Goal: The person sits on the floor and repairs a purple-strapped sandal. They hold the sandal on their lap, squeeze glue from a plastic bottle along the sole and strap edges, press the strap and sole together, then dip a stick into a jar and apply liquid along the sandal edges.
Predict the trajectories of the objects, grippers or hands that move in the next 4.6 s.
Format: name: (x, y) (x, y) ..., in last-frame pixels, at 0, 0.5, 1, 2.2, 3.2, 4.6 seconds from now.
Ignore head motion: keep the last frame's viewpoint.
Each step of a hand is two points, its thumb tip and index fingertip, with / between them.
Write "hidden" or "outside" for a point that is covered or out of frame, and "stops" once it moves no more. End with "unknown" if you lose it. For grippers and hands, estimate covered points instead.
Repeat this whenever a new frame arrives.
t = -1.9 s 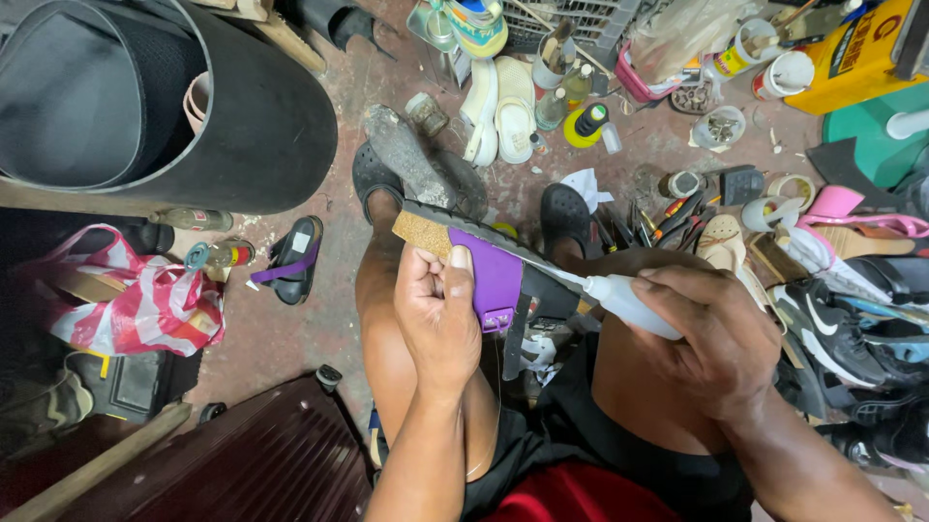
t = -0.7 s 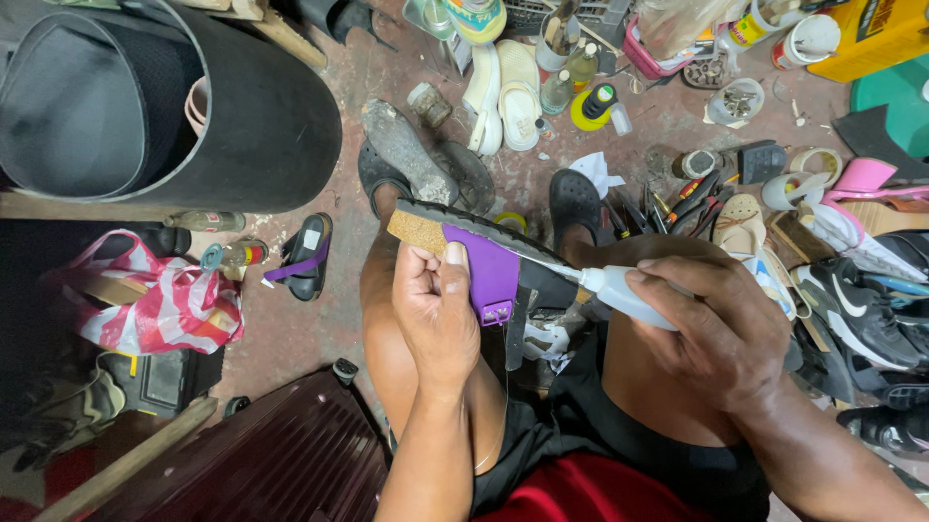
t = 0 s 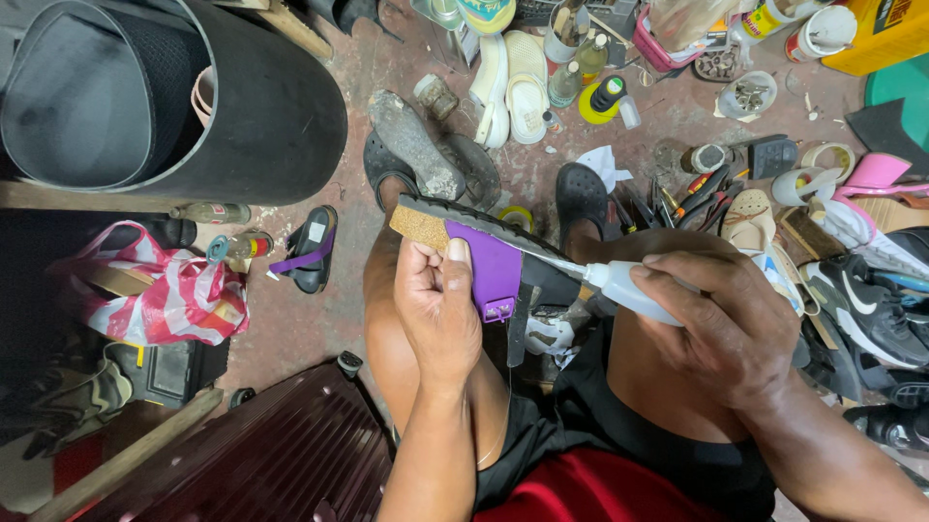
purple-strapped cork-sole sandal: (496, 268) (494, 268) (523, 256) (599, 224) (610, 211) (662, 221)
white plastic glue bottle: (634, 290) (631, 290) (669, 276) (770, 239) (781, 226) (869, 106)
left hand: (457, 248)/(457, 250) (455, 248)/(455, 252) (480, 233)/(480, 230) (560, 204)/(559, 190) (570, 191)/(568, 180) (605, 169)/(617, 158)
right hand: (639, 292)/(642, 274) (638, 291)/(643, 272) (672, 278)/(679, 259) (758, 239)/(790, 216) (771, 230)/(793, 203) (847, 140)/(861, 70)

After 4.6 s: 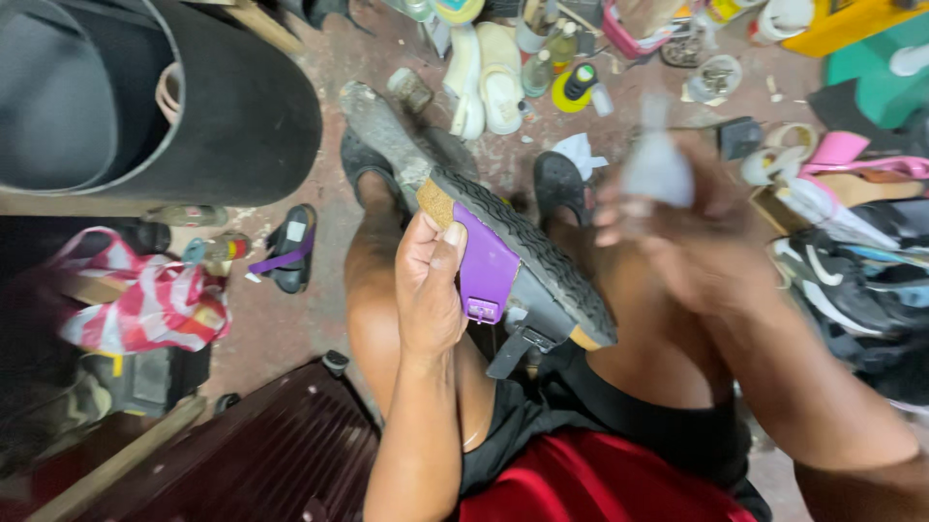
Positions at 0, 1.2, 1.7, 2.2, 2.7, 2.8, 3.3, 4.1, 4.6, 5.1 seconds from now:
purple-strapped cork-sole sandal: (511, 270) (536, 290) (523, 294) (528, 300) (515, 275) (502, 273) (465, 287) (459, 240) (504, 219) (485, 278)
white plastic glue bottle: (656, 174) (568, 207) (563, 218) (566, 230) (628, 156) (761, 98) (630, 148) (627, 138) stops
left hand: (455, 224)/(469, 212) (507, 253)/(520, 244) (490, 249)/(502, 241) (503, 270)/(518, 244) (501, 278)/(495, 283) (484, 278)/(479, 285) (442, 284)/(446, 274) (495, 298)/(489, 281) (561, 319)/(565, 294) (536, 336)/(543, 322)
right hand: (638, 205)/(652, 141) (539, 242)/(538, 222) (544, 266)/(531, 227) (536, 282)/(539, 242) (641, 147)/(601, 146) (780, 98)/(721, 99) (610, 133)/(634, 138) (617, 137)/(597, 140) (611, 254)/(562, 204) (601, 374)/(553, 268)

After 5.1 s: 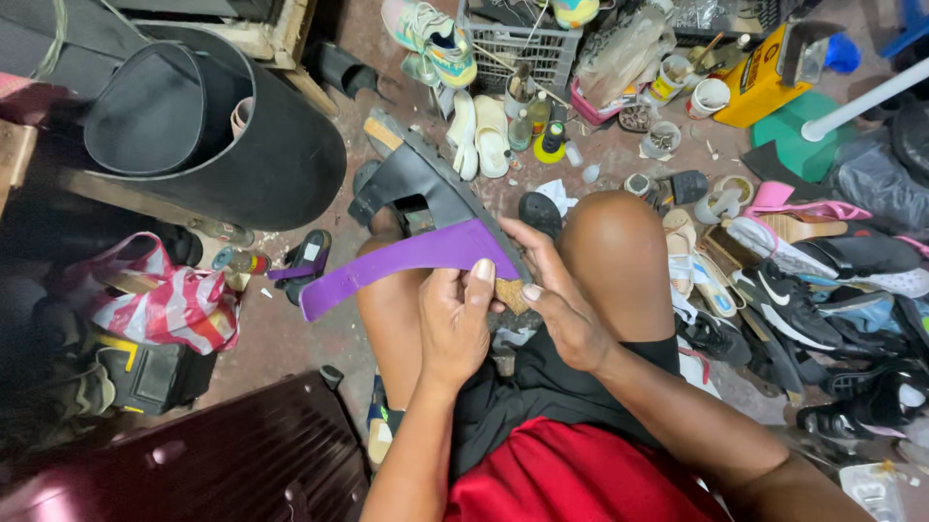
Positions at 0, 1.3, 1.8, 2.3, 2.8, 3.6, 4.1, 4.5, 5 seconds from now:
purple-strapped cork-sole sandal: (447, 218) (487, 266) (495, 279) (490, 293) (484, 298) (495, 326) (483, 344) (488, 341) (509, 345)
left hand: (485, 265)/(495, 264) (513, 335)/(510, 331) (519, 346)/(514, 347) (487, 308)/(477, 307) (483, 307)/(480, 301) (331, 381)/(354, 321) (429, 325)/(416, 305) (436, 322)/(423, 305) (462, 322)/(458, 309)
right hand: (530, 283)/(502, 221) (528, 252)/(500, 216) (533, 249)/(509, 229) (520, 257)/(488, 240) (516, 263)/(484, 249) (497, 279)/(470, 269) (465, 309)/(447, 304) (475, 309)/(456, 301) (479, 314)/(470, 317)

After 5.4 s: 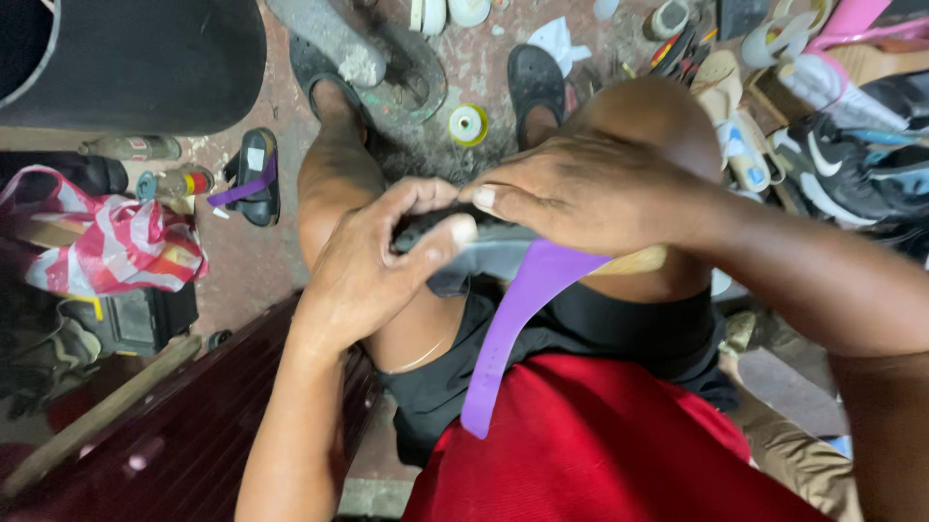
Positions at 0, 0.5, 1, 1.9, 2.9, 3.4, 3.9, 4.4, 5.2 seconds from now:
purple-strapped cork-sole sandal: (523, 246) (418, 189) (515, 99) (517, 119) (495, 199) (489, 201) (494, 198) stops
white plastic glue bottle: (605, 7) (605, 7) (600, 0) outside (574, 193) (541, 193) (546, 194) (551, 193) (571, 194)
left hand: (458, 237)/(448, 209) (323, 204)/(355, 171) (396, 129)/(436, 116) (413, 159)/(431, 128) (407, 192)/(432, 207) (401, 194)/(430, 208) (401, 193)/(431, 200) (409, 194)/(432, 214) (410, 196)/(439, 208)
right hand: (478, 196)/(460, 190) (684, 53)/(668, 40) (567, 7)/(581, 8) outside (618, 155)/(579, 133) (613, 159)/(552, 150) (611, 142)/(553, 144) (609, 135)/(556, 148) (613, 152)/(574, 139)

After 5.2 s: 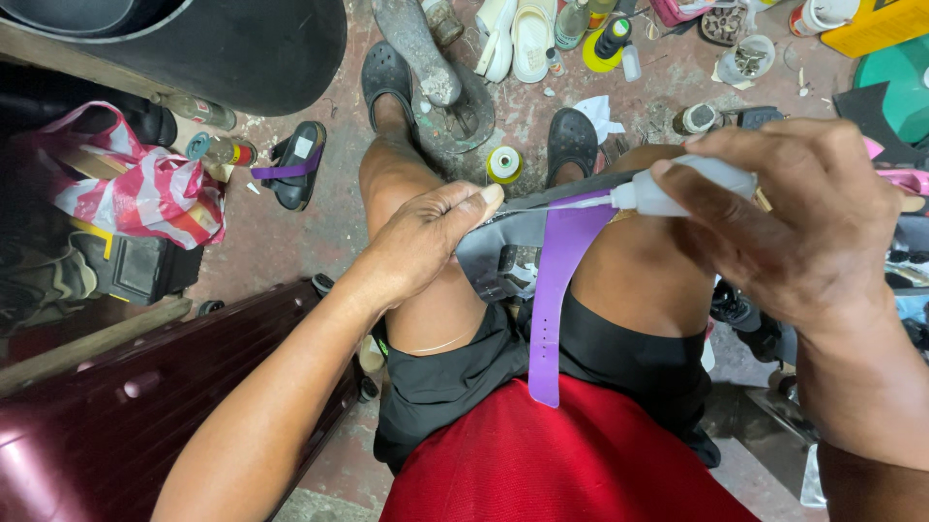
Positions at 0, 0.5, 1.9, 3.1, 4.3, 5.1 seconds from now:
purple-strapped cork-sole sandal: (559, 218) (567, 209) (572, 222) (615, 256) (622, 249) (626, 251)
white plastic glue bottle: (685, 188) (727, 124) (652, 136) (725, 171) (798, 143) (803, 135)
left hand: (490, 196)/(503, 215) (483, 195)/(499, 220) (522, 254)/(509, 214) (585, 285)/(564, 226) (568, 292)/(521, 231) (500, 284)/(509, 244)
right hand: (678, 193)/(659, 170) (695, 138)/(723, 110) (625, 147)/(660, 121) (675, 177)/(736, 148) (754, 161)/(807, 129) (774, 157)/(818, 124)

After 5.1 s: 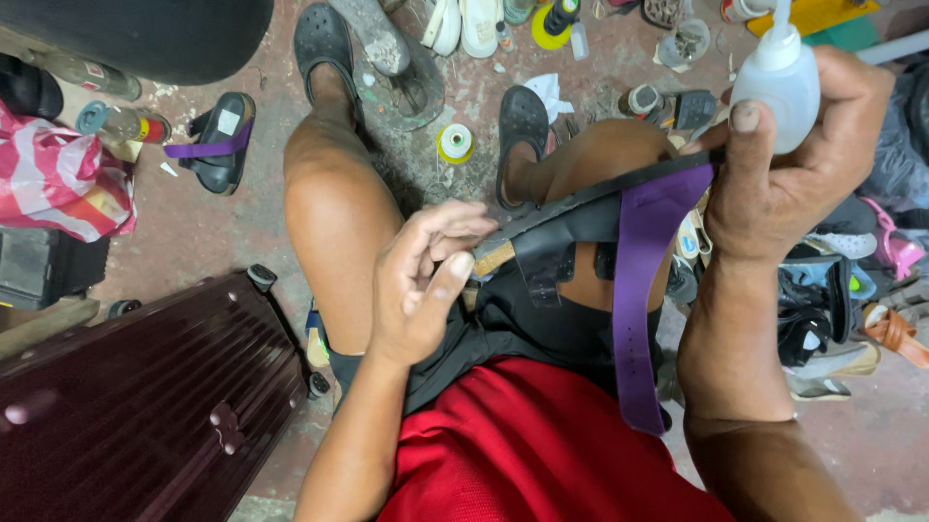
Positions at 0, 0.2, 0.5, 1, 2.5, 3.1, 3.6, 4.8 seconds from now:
purple-strapped cork-sole sandal: (602, 218) (602, 215) (614, 205) (601, 201) (465, 176) (501, 162) (406, 109) (383, 199)
white plastic glue bottle: (775, 93) (776, 85) (789, 71) (779, 68) (712, 100) (678, 61) (671, 20) (513, 93)
left hand: (471, 258)/(477, 215) (465, 244)/(481, 229) (471, 230)/(495, 222) (476, 220)/(495, 217) (388, 187)/(400, 166) (372, 195)/(396, 179) (305, 231)/(315, 182) (335, 264)/(293, 232)
right hand: (751, 114)/(785, 84) (756, 99)/(783, 79) (770, 80)/(789, 69) (763, 72)/(783, 61) (701, 128)/(698, 73) (655, 107)/(650, 33) (655, 52)/(651, 22) (497, 116)/(493, 57)

